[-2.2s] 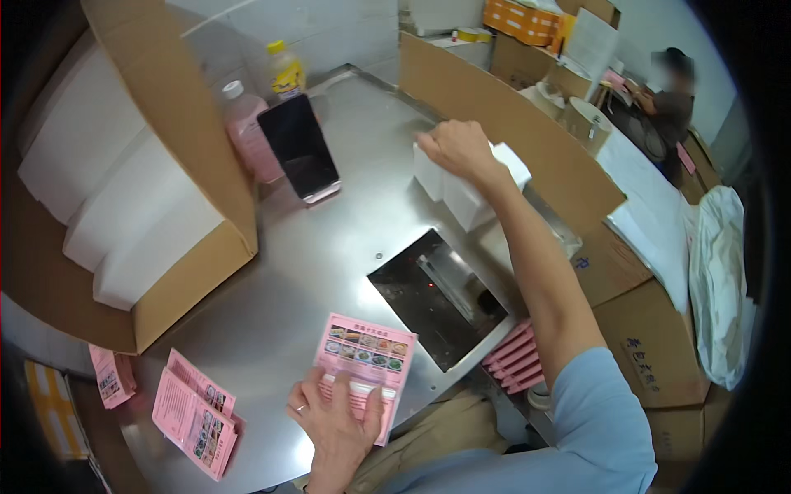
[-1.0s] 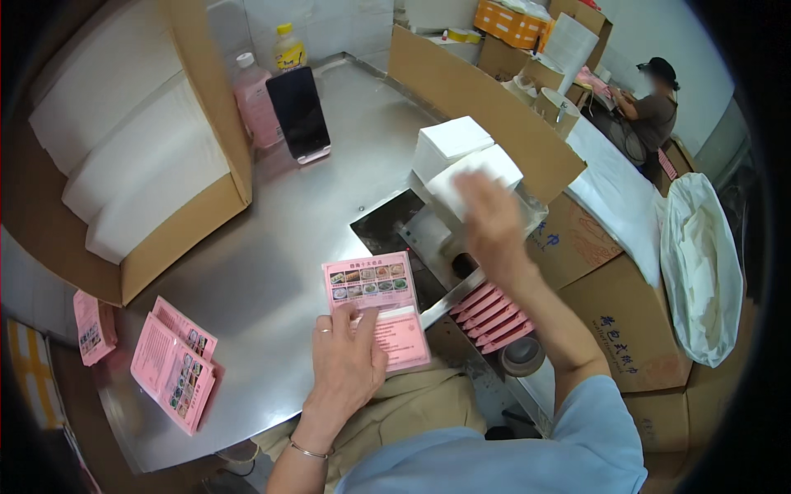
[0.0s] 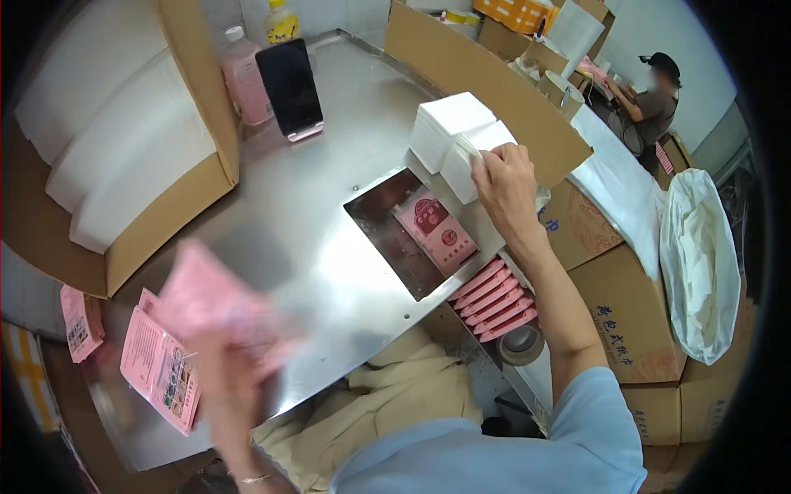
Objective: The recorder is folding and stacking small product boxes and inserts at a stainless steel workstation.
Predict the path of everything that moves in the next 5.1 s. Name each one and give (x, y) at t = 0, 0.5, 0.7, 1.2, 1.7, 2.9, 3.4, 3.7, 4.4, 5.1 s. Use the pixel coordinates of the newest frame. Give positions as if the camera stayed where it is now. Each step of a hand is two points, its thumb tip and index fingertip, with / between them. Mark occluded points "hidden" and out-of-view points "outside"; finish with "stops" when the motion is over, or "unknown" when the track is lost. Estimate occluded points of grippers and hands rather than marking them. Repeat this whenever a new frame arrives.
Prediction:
pink printed tissue pouch: (229, 309) (333, 258) (342, 291) (367, 301) (395, 241) hidden hidden hidden hidden hidden
pink printed tissue pouch: hidden hidden hidden hidden hidden (359, 284) (366, 310) (362, 313) (346, 243) (434, 233)
pink printed tissue pouch: hidden hidden hidden hidden hidden (236, 331) (236, 331) (236, 331) (236, 331) (310, 297)
left hand: (234, 357)/(233, 344) (376, 327)/(343, 271) (360, 332)/(331, 291) (382, 346)/(358, 307) (308, 362)/(306, 334) (377, 323)/(359, 275) (386, 341)/(354, 308) (380, 343)/(350, 311) (343, 321)/(347, 270) (324, 326)/(296, 298)
right hand: (474, 170)/(478, 161) (355, 295)/(352, 285) (449, 199)/(457, 184) (462, 197)/(448, 174) (407, 241)/(412, 246) (451, 198)/(457, 177) (471, 172)/(473, 162) (473, 172)/(473, 169) (353, 262)/(343, 237) (469, 176)/(471, 171)

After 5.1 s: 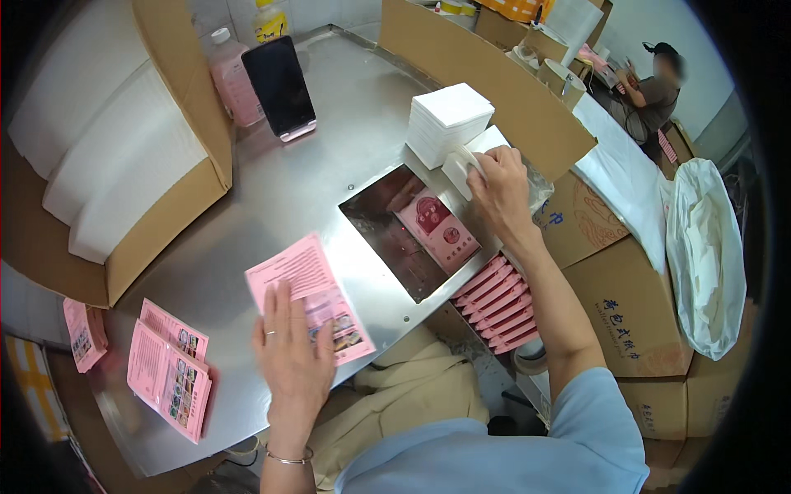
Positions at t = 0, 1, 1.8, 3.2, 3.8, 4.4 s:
pink printed tissue pouch: (310, 300) (331, 293) (397, 235) hidden hidden hidden
pink printed tissue pouch: (167, 380) (167, 380) (167, 380) (351, 264) (360, 292) (393, 239)
left hand: (326, 328)/(297, 300) (364, 323)/(320, 296) (281, 364)/(280, 347) (368, 330)/(340, 278) (366, 328)/(340, 295) (293, 369)/(289, 349)
right hand: (472, 170)/(475, 165) (469, 175)/(475, 175) (409, 241)/(408, 238) (361, 306)/(353, 288) (472, 185)/(468, 170) (411, 242)/(408, 236)

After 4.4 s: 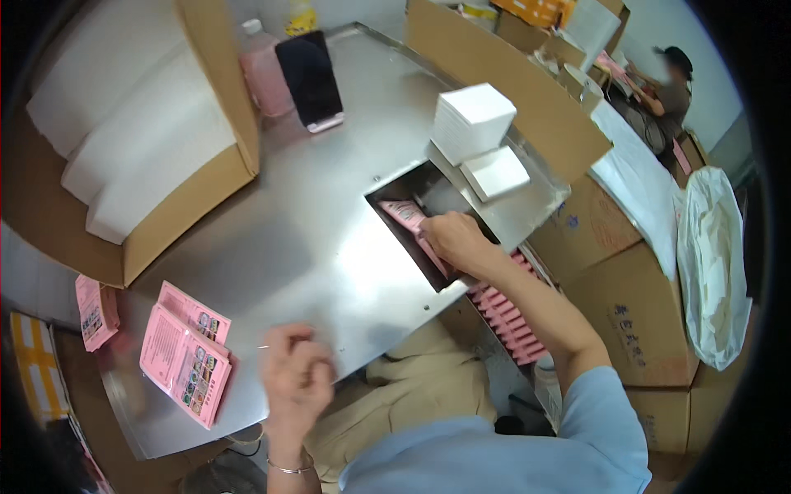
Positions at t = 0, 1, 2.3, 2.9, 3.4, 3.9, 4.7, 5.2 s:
pink printed tissue pouch: (184, 364) (363, 251) (421, 232) (465, 235) hidden hidden hidden hidden
pink printed tissue pouch: hidden (183, 364) (183, 364) (208, 334) (340, 293) (359, 291) (357, 269) (379, 291)
pile of pink pouches: (187, 354) (187, 354) (187, 354) (218, 327) (215, 338) stops
stack of white tissues: (472, 122) (472, 122) (472, 122) (481, 149) (486, 155) stops
small wad of folded tissues: hidden hidden hidden hidden (486, 140) (484, 138) (358, 262) hidden
left hand: (308, 356)/(306, 336) (395, 327)/(358, 263) (230, 374)/(213, 362) (205, 356)/(204, 353) (360, 312)/(338, 314) (376, 309)/(357, 314) (378, 312)/(349, 264) (396, 327)/(365, 296)
right hand: (430, 237)/(426, 231) (370, 296)/(364, 279) (435, 209)/(444, 200) (475, 164)/(486, 140) (487, 156)/(487, 150) (487, 156)/(488, 158) (380, 304)/(368, 292) (491, 158)/(486, 142)

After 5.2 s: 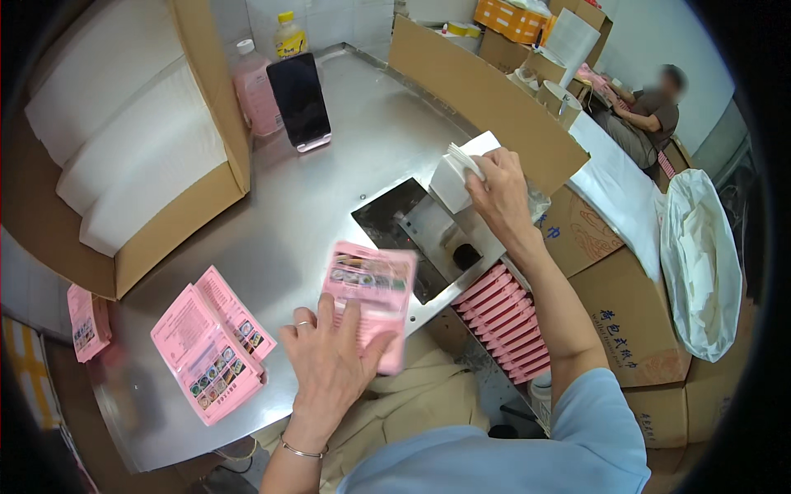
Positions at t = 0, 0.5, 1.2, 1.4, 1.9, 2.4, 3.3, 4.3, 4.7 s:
pink printed tissue pouch: (367, 305) (364, 250) (438, 237) hidden hidden hidden hidden hidden hidden
pink printed tissue pouch: (206, 353) (206, 353) (271, 308) (371, 297) (346, 293) (367, 303) (400, 241) hidden hidden
pink printed tissue pouch: hidden hidden hidden (206, 353) (206, 353) (206, 353) (206, 353) (360, 298) (353, 261)
small wad of folded tissues: hidden hidden (465, 160) (401, 228) (342, 297) hidden hidden hidden hidden
left hand: (384, 339)/(353, 309) (378, 334)/(364, 271) (278, 339)/(273, 322) (382, 340)/(375, 307) (367, 326)/(336, 287) (380, 331)/(352, 302) (323, 358)/(324, 323) (362, 322)/(360, 306) (387, 327)/(355, 279)
right hand: (471, 175)/(467, 160) (367, 264)/(356, 245) (465, 176)/(467, 162) (422, 266)/(405, 242) (442, 209)/(450, 187) (462, 180)/(465, 171) (400, 239)/(398, 235) (477, 177)/(474, 160) (364, 299)/(354, 285)

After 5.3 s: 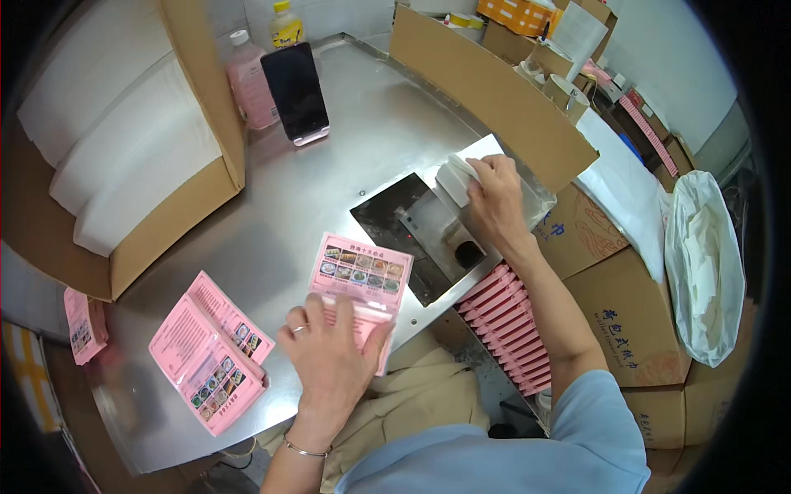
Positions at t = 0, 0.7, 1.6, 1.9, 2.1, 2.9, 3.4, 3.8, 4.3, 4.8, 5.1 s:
pink printed tissue pouch: (358, 300) (404, 251) hidden hidden hidden hidden hidden hidden hidden hidden hidden
pink printed tissue pouch: (205, 362) (205, 362) (357, 270) (358, 292) (363, 291) (362, 301) (404, 250) (441, 235) hidden hidden hidden
pink printed tissue pouch: hidden hidden (208, 365) (208, 365) (208, 365) (208, 365) (208, 365) (239, 326) (352, 261) (364, 287) (352, 309)
small wad of folded tissues: hidden hidden hidden hidden (462, 169) (375, 296) hidden hidden hidden hidden hidden
left hand: (378, 334)/(338, 304) (300, 378)/(299, 362) (388, 341)/(350, 281) (373, 331)/(348, 290) (385, 321)/(363, 283) (368, 348)/(348, 299) (285, 386)/(289, 378) (254, 370)/(249, 358) (391, 331)/(353, 270) (393, 326)/(362, 288) (375, 339)/(338, 320)
right hand: (471, 181)/(465, 164) (422, 258)/(424, 257) (371, 293)/(369, 280) (450, 193)/(459, 166) (457, 183)/(465, 184) (398, 317)/(374, 299) (423, 253)/(422, 253) (461, 183)/(463, 178) (366, 297)/(355, 277) (457, 190)/(462, 186) (462, 187)/(462, 183)

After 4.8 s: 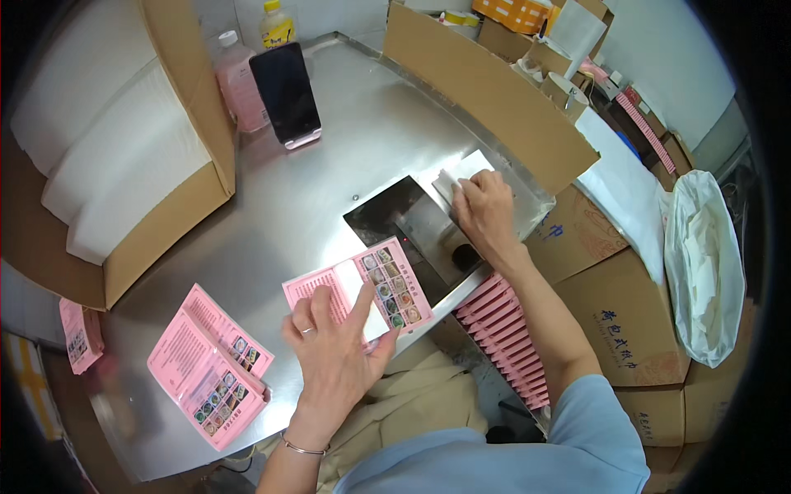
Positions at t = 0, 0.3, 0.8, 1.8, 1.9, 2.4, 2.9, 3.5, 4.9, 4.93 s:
pink printed tissue pouch: (358, 296) (347, 319) (343, 308) (443, 250) (443, 250) hidden hidden hidden hidden hidden
pink printed tissue pouch: (205, 378) (205, 378) (205, 378) (194, 362) (282, 325) (307, 297) (316, 328) stops
stack of white tissues: (460, 178) (460, 178) (460, 178) (454, 208) (457, 207) hidden hidden hidden hidden hidden
small wad of folded tissues: (457, 177) (456, 174) (349, 337) hidden hidden hidden hidden hidden hidden hidden
long row of white tissues: (82, 96) (82, 96) (82, 96) (82, 96) (82, 96) (82, 96) (82, 96) (81, 73) hidden hidden
left hand: (390, 334)/(357, 296) (371, 348)/(333, 329) (347, 360)/(327, 306) (197, 386)/(192, 383) (279, 353)/(280, 343) (354, 338)/(289, 296) (283, 384)/(254, 345) (66, 130)/(29, 123) unknown
right hand: (454, 193)/(459, 188) (458, 190)/(459, 186) (366, 366)/(344, 346) (455, 212)/(447, 195) (458, 211)/(451, 184) (321, 332)/(307, 312) (321, 213)/(292, 217) (128, 27)/outside (91, 44)/outside (87, 50)/outside

